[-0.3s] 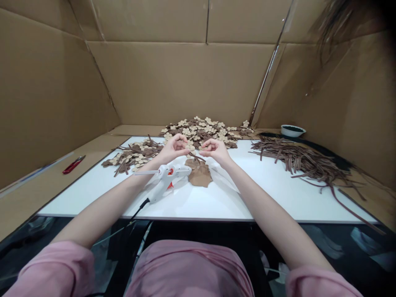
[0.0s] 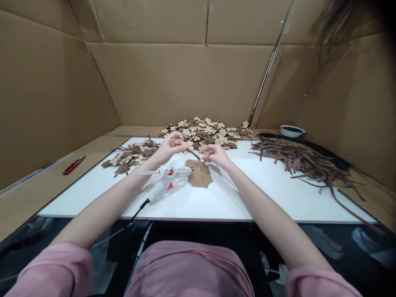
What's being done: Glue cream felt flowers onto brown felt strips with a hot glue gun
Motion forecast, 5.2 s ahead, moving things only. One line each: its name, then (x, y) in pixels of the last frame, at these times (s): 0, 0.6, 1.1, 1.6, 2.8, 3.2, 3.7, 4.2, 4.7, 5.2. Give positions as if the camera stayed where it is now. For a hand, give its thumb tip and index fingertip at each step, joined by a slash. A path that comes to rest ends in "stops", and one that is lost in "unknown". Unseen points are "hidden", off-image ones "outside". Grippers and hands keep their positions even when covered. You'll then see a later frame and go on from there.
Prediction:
cream felt flower with folded brown strip: (187, 148) (190, 150) (191, 151) (193, 153) stops
left hand: (187, 147)/(182, 140) (190, 150)/(184, 143) (192, 153)/(186, 145) (191, 152)/(185, 145) (193, 153)/(186, 146) (196, 156)/(188, 150) stops
right hand: (203, 160)/(202, 154) (198, 154)/(199, 153) (198, 154)/(197, 152) (194, 159)/(195, 148) (194, 155)/(196, 147) (193, 160)/(195, 146) (194, 162)/(195, 147) (193, 159)/(195, 148) (193, 158)/(199, 149) (193, 158)/(198, 151)

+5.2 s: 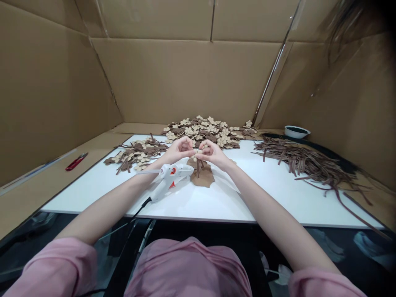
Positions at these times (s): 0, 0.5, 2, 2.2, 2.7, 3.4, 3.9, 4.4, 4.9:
cream felt flower with folded brown strip: (197, 154) (197, 154) (190, 148) (188, 149) (187, 148) (194, 153) stops
left hand: (197, 153)/(190, 148) (197, 153)/(190, 148) (190, 146)/(184, 143) (187, 145)/(181, 142) (186, 145)/(181, 141) (195, 152)/(190, 148) (198, 154)/(192, 150) stops
right hand: (196, 157)/(201, 150) (196, 155)/(201, 148) (196, 151)/(197, 151) (196, 153)/(196, 151) (194, 160)/(197, 159) (194, 157)/(197, 148) stops

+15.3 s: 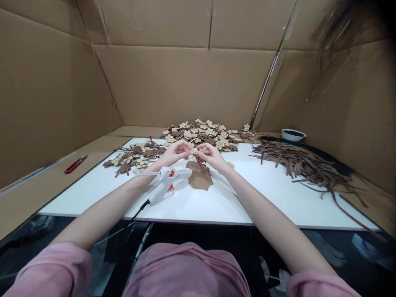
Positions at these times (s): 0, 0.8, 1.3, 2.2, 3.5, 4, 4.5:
cream felt flower with folded brown strip: (193, 154) (189, 148) (178, 146) (145, 145) hidden hidden hidden
left hand: (193, 153)/(191, 149) (188, 149)/(183, 153) (181, 144)/(176, 147) (144, 146)/(144, 142) (179, 154)/(181, 151) stops
right hand: (196, 152)/(197, 150) (198, 148)/(197, 152) (198, 150)/(198, 154) (199, 151)/(200, 155) (216, 156)/(222, 151) (222, 151)/(235, 143) (229, 154)/(241, 152)

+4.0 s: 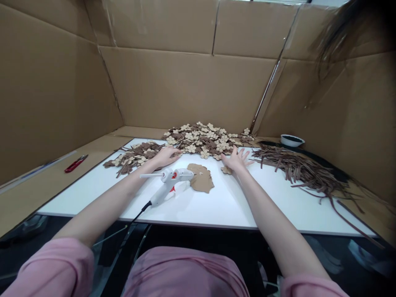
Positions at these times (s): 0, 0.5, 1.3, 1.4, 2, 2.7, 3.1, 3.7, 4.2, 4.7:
brown felt strip: hidden hidden hidden hidden (205, 156) (197, 157) (195, 157) (199, 158) (196, 162) (196, 163)
left hand: (180, 156)/(182, 154) (180, 156)/(182, 154) (181, 156)/(182, 155) (181, 157)/(182, 155) (187, 154)/(189, 153) (195, 156)/(193, 158) (192, 152)/(190, 154) (194, 159)/(192, 161) (195, 159)/(193, 163) (197, 162)/(193, 165)
right hand: (223, 154)/(235, 147) (230, 157)/(241, 155) (230, 161)/(229, 160) (230, 161)/(229, 161) (207, 155)/(208, 157) (200, 161)/(201, 162) (199, 161)/(200, 164) (201, 159)/(199, 160) (198, 163)/(198, 163) (197, 164)/(198, 164)

